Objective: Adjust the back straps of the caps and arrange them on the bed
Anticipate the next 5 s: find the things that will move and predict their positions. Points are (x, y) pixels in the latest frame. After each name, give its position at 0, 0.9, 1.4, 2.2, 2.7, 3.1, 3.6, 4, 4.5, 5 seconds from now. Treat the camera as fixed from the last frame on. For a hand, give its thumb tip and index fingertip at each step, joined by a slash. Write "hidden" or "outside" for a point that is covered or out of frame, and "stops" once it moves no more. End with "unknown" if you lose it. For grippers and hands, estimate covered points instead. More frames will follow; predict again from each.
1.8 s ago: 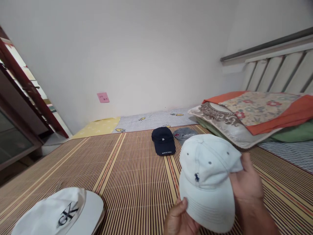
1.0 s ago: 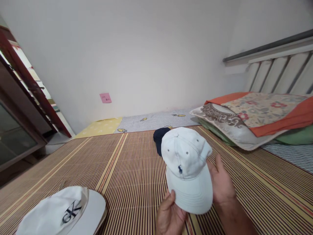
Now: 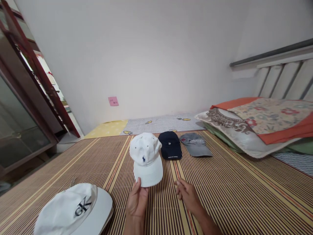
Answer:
white cap with polo logo: (146, 158) (146, 144) (145, 145) (147, 145) stops
left hand: (138, 180)/(137, 167) (137, 150)/(140, 149) (136, 152)/(138, 151) (138, 152)/(140, 152) (139, 152)/(141, 152) (142, 156)/(144, 157) (142, 157)/(143, 157) (142, 157)/(143, 157) (143, 158)/(145, 158) (162, 218)/(160, 197)

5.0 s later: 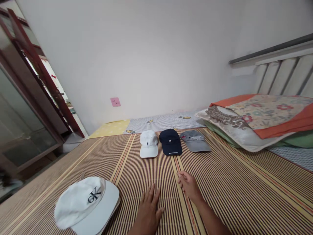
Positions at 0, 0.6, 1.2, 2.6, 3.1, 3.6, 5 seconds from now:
white cap with CK logo: (87, 202) (87, 202) (87, 202) hidden hidden hidden (170, 186)
left hand: (163, 206)/(161, 189) (155, 205)/(157, 190) (154, 204)/(156, 189) unknown
right hand: (177, 173)/(175, 175) (177, 187)/(175, 187) (175, 186)/(173, 189) (153, 204)/(147, 204) (152, 202)/(147, 205) (152, 198)/(148, 199) (186, 176)/(185, 181)

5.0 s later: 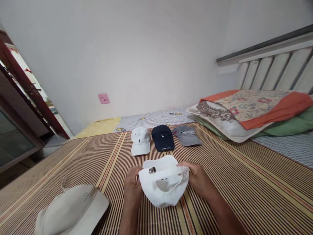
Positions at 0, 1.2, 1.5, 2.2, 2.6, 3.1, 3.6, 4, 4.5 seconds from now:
white cap with CK logo: (163, 182) (164, 192) (167, 194) (170, 197) (170, 198) (172, 197) (173, 198) stops
left hand: (144, 174)/(146, 172) (155, 191)/(156, 192) (157, 185)/(155, 187) (151, 186)/(152, 188) (150, 186)/(151, 188) (151, 187)/(151, 188) (152, 188)/(154, 186) (154, 187)/(155, 184) (157, 186)/(157, 185)
right hand: (179, 170)/(178, 176) (173, 211)/(171, 211) (171, 209)/(167, 214) (165, 179)/(162, 185) (163, 181)/(161, 188) (164, 184)/(164, 193) (166, 189)/(169, 198) (169, 191)/(172, 198) (164, 185)/(167, 192)

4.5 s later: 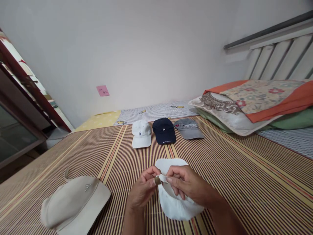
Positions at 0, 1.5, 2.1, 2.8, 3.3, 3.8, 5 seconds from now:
left hand: (158, 179)/(159, 178) (163, 178)/(161, 184) (166, 183)/(165, 188) (166, 182)/(165, 189) (169, 181)/(167, 188) (163, 175)/(166, 181) (163, 180)/(158, 181)
right hand: (166, 179)/(169, 186) (173, 189)/(179, 193) (169, 189)/(175, 194) (182, 189)/(177, 188) (178, 188)/(175, 186) (178, 187)/(176, 184) (185, 180)/(182, 177)

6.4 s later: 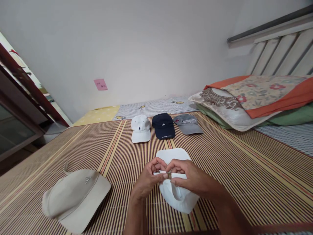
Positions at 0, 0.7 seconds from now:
white cap with CK logo: (177, 181) (172, 177)
left hand: (170, 175)/(166, 168) (160, 174)/(159, 171)
right hand: (172, 181)/(167, 176) (179, 179)/(183, 183)

